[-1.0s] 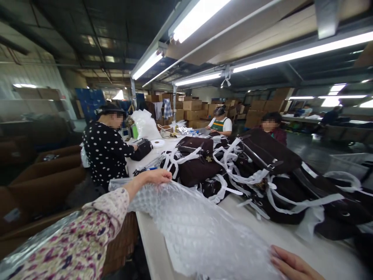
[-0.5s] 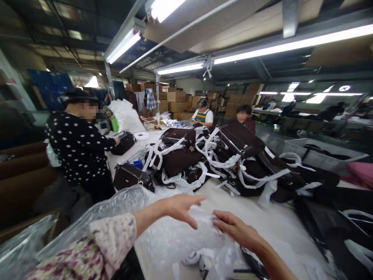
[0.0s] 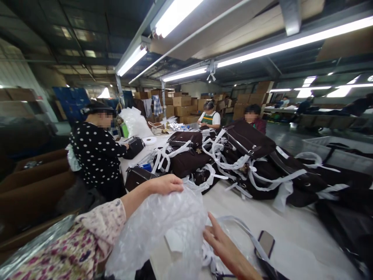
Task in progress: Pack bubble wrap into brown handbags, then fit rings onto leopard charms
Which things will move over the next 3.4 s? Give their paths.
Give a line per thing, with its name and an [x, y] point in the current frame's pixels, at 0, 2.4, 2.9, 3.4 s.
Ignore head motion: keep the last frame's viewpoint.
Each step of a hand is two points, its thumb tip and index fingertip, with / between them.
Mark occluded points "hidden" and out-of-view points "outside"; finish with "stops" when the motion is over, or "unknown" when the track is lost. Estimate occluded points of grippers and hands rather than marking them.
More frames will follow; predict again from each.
clear bubble wrap sheet: [163, 229] [164, 253] [186, 253] [185, 255]
left hand: [185, 192]/[175, 191] [135, 228]/[135, 229] [131, 235]/[131, 236] [141, 227]/[141, 225]

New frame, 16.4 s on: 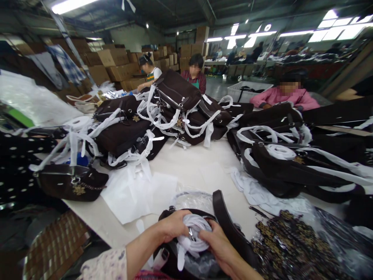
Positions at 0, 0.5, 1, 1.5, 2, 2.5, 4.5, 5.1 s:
dark brown handbag: [201, 250] [201, 250] [201, 250] [201, 250] [201, 250] [201, 250] [195, 258] [199, 257]
coiled white-wrapped strap: [194, 233] [194, 229] [195, 234] [195, 240] [197, 244] [197, 237] [189, 240] [198, 248]
left hand: [189, 239]/[197, 225] [194, 235]/[194, 213] [192, 237]/[191, 221] [192, 242]/[193, 229] [190, 240]/[201, 227] [189, 238]/[200, 217] outside/[184, 264] [188, 255]/[193, 253]
right hand: [200, 236]/[196, 220] [200, 230]/[197, 221] [200, 234]/[196, 225] [201, 247]/[193, 238] [205, 246]/[195, 224] [202, 237]/[195, 228] unknown

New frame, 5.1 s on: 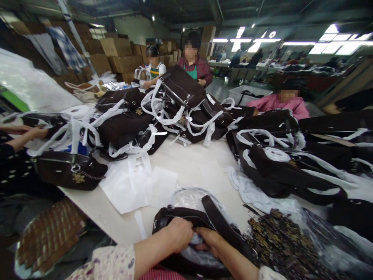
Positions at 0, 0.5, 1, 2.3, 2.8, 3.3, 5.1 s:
dark brown handbag: [198, 245] [198, 245] [198, 245] [194, 240] [192, 238] [191, 236] [198, 238]
left hand: [186, 244]/[190, 242] [192, 235]/[188, 233] unknown
right hand: [191, 224]/[191, 227] [190, 220]/[189, 221] [185, 226]/[185, 227] [186, 235]/[182, 226] [179, 238]/[176, 224] [190, 234]/[178, 217] [257, 271]/[251, 255]

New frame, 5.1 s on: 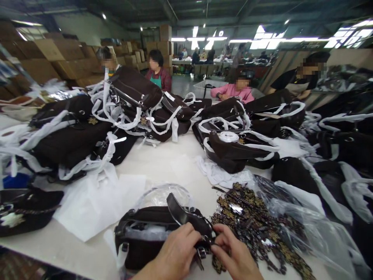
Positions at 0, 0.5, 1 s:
left hand: [192, 252]/[202, 248] [205, 267]/[203, 262] [200, 251]/[199, 257]
right hand: [214, 247]/[210, 235] [210, 262]/[199, 259] unknown

